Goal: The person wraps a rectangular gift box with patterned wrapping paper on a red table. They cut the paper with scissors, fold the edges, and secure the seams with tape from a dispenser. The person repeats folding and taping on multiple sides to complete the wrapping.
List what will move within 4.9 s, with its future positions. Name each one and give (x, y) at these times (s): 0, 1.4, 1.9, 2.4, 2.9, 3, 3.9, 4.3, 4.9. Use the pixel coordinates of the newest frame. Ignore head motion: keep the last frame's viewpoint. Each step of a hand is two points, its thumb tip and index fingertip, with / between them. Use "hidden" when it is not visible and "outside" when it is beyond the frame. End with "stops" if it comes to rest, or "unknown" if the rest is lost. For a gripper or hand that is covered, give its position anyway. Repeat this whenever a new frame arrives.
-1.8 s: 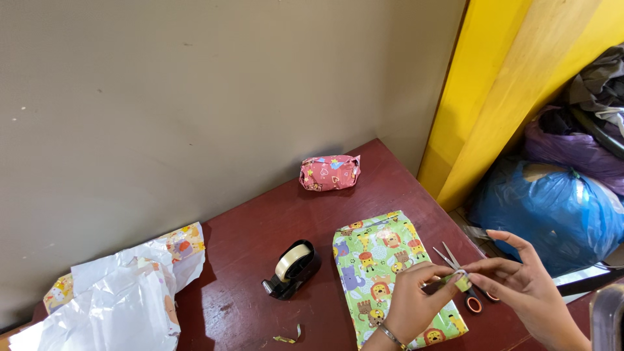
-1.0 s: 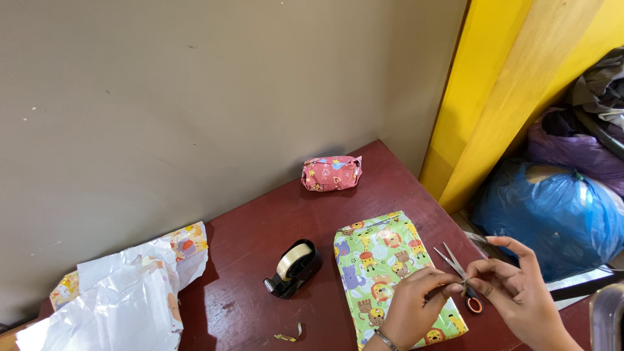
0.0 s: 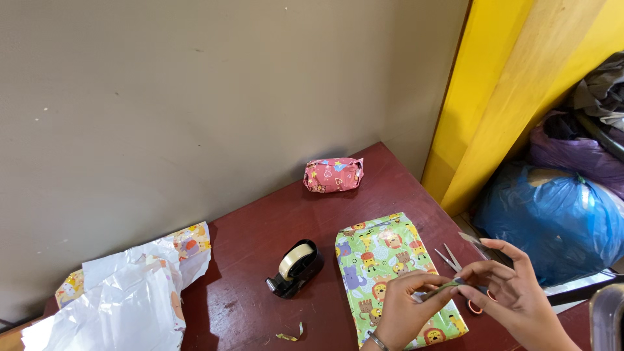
strip of green wrapping paper: (445, 288) (446, 293) (446, 295) (448, 292) (446, 286) (446, 286) (457, 279) (459, 267) (460, 246)
piece of clear tape: (470, 238) (471, 241) (471, 238) (478, 242) (483, 245) (483, 250) (492, 267) (490, 246) (489, 204)
left hand: (453, 293)/(450, 284) (453, 301)/(446, 294) (452, 304)/(446, 295) (453, 297)/(452, 288) (448, 289)/(448, 282) (449, 287)/(449, 280) (454, 285)/(455, 278) (460, 272)/(461, 265) (460, 248)/(463, 243)
right hand: (469, 291)/(484, 243) (476, 288)/(491, 249) (473, 289)/(488, 246) (475, 291)/(496, 247) (472, 297)/(499, 252) (468, 297)/(499, 253) (468, 291)/(481, 276) (471, 270)/(499, 254) (478, 254)/(501, 212)

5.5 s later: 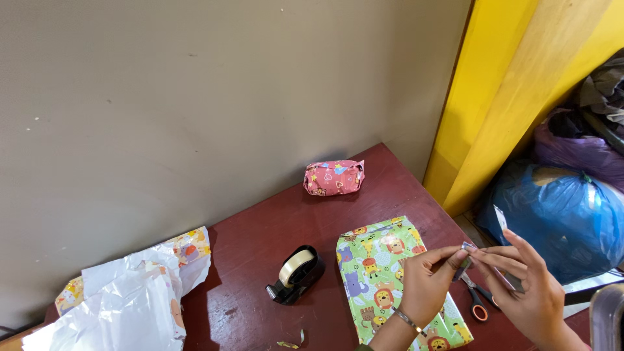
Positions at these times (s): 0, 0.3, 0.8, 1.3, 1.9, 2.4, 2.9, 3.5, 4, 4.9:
strip of green wrapping paper: (465, 257) (464, 261) (470, 263) (471, 269) (474, 271) (473, 269) (475, 270) (475, 272) (469, 279) (434, 273)
piece of clear tape: (500, 218) (507, 213) hidden hidden hidden hidden (499, 244) hidden hidden hidden
left hand: (463, 254)/(468, 251) (460, 253)/(468, 250) (465, 263)/(470, 259) (466, 269)/(472, 262) (469, 274)/(474, 267) (471, 277)/(474, 270) (472, 275)/(474, 267) (470, 282)/(474, 269) (474, 285)/(471, 268) (452, 298)/(444, 289)
right hand: (479, 262)/(513, 227) (487, 271)/(519, 227) (505, 268)/(496, 260) (489, 270)/(491, 258) (487, 270)/(488, 255) (486, 268)/(489, 252) (491, 272)/(502, 257) (492, 282)/(492, 263) (492, 285)/(490, 267) (462, 282)/(456, 273)

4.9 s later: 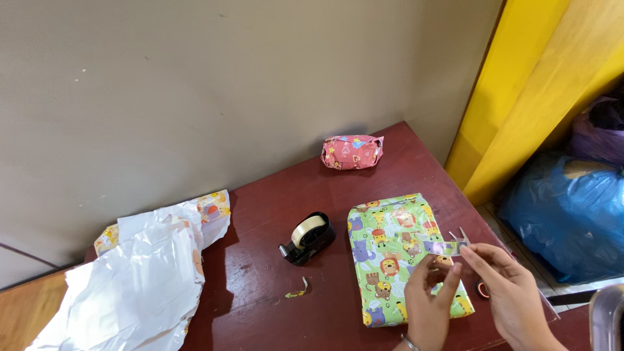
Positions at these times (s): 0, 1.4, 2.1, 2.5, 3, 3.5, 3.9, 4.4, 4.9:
green animal-print wrapped gift box: (408, 259) (408, 259) (408, 259) (412, 260) (415, 211) (429, 219) (411, 226) (422, 225) (414, 227)
strip of green wrapping paper: (443, 248) (393, 237) (395, 230) (458, 219) (466, 220) (480, 239) (446, 196) (377, 215) (378, 213)
left hand: (458, 270)/(451, 263) (370, 228)/(379, 224) (388, 221)/(396, 220) (369, 225)/(354, 219) (374, 240)/(344, 222) (378, 249)/(365, 237) (372, 230)/(369, 226) (349, 214)/(363, 212) (358, 219)/(348, 218)
right hand: (470, 259)/(465, 250) (466, 259)/(460, 256) (432, 236)/(442, 200) (443, 198)/(447, 203) (461, 208)/(456, 205) (475, 224)/(476, 219) (457, 208)/(458, 194) (367, 226)/(380, 215) (372, 215)/(380, 198)

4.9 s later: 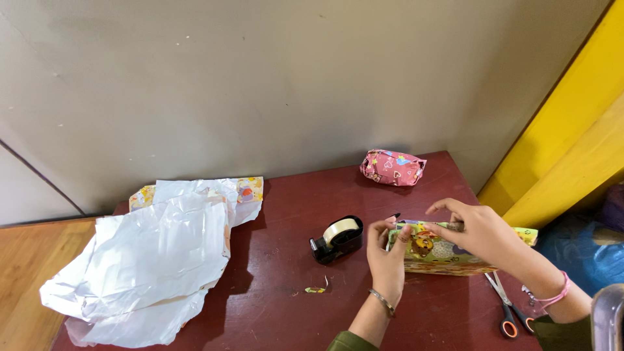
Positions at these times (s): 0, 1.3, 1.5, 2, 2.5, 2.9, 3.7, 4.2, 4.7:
strip of green wrapping paper: (429, 227) (434, 233) (435, 232) (445, 234) (462, 238) (472, 234) stops
left hand: (408, 228)/(394, 227) (411, 236)/(400, 230) (410, 236)/(406, 238) (421, 236)/(415, 243) (417, 236)/(412, 245) stops
right hand: (425, 227)/(433, 214) (431, 241)/(431, 223) (431, 241)/(431, 223) (435, 245)/(434, 224) (514, 251)/(515, 242) (555, 232)/(543, 225) (547, 248)/(536, 244) (527, 258)/(536, 234) (527, 256)/(543, 225)

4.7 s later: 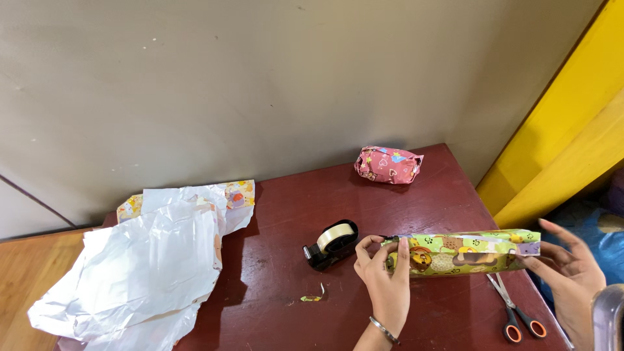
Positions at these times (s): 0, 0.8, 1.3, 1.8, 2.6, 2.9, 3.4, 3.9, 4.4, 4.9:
green animal-print wrapped gift box: (460, 253) (461, 253) (457, 254) (451, 257) (440, 256) (442, 254) (442, 258) (448, 253) (444, 253) (439, 253)
strip of green wrapping paper: (466, 244) (468, 236) (466, 237) (457, 239) (446, 235) (453, 232) (450, 237) (456, 235) (450, 231) (444, 229)
left hand: (408, 243)/(405, 253) (455, 248)/(403, 244) (458, 256)/(403, 245) (455, 249)/(394, 242) (438, 248)/(391, 243) (453, 244)/(395, 237) (449, 248)/(388, 239) (444, 248)/(393, 230) (429, 244)/(384, 236) (418, 237)/(373, 210)
right hand: (527, 259)/(543, 226) (496, 246)/(538, 229) (480, 245)/(536, 216) (465, 249)/(526, 218) (461, 244)/(515, 213) (464, 241)/(524, 211) (458, 245)/(522, 219) (498, 249)/(545, 232) (480, 241)/(534, 224) (478, 245)/(526, 222)

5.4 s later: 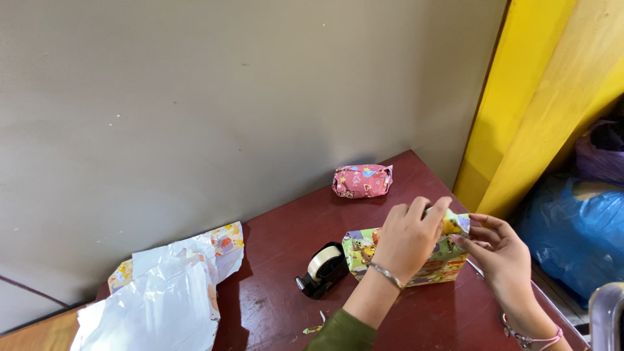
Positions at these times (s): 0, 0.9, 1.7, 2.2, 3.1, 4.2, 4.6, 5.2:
green animal-print wrapped gift box: (406, 256) (418, 254) stops
strip of green wrapping paper: (444, 216) (475, 203) (453, 198) (453, 193) (447, 208) (437, 205) (429, 201) (430, 203)
left hand: (439, 222)/(446, 201) (475, 209)/(476, 190) (456, 199)/(461, 184) (456, 193)/(460, 181) (452, 210)/(455, 190) (431, 202)/(446, 187) (423, 200)/(432, 182) (423, 201)/(432, 184)
right hand: (461, 238)/(471, 217) (497, 237)/(498, 227) (478, 245)/(474, 231) (485, 243)/(484, 224) (466, 246)/(466, 227) (490, 235)/(499, 224) (487, 240)/(488, 226) (488, 240)/(484, 231)

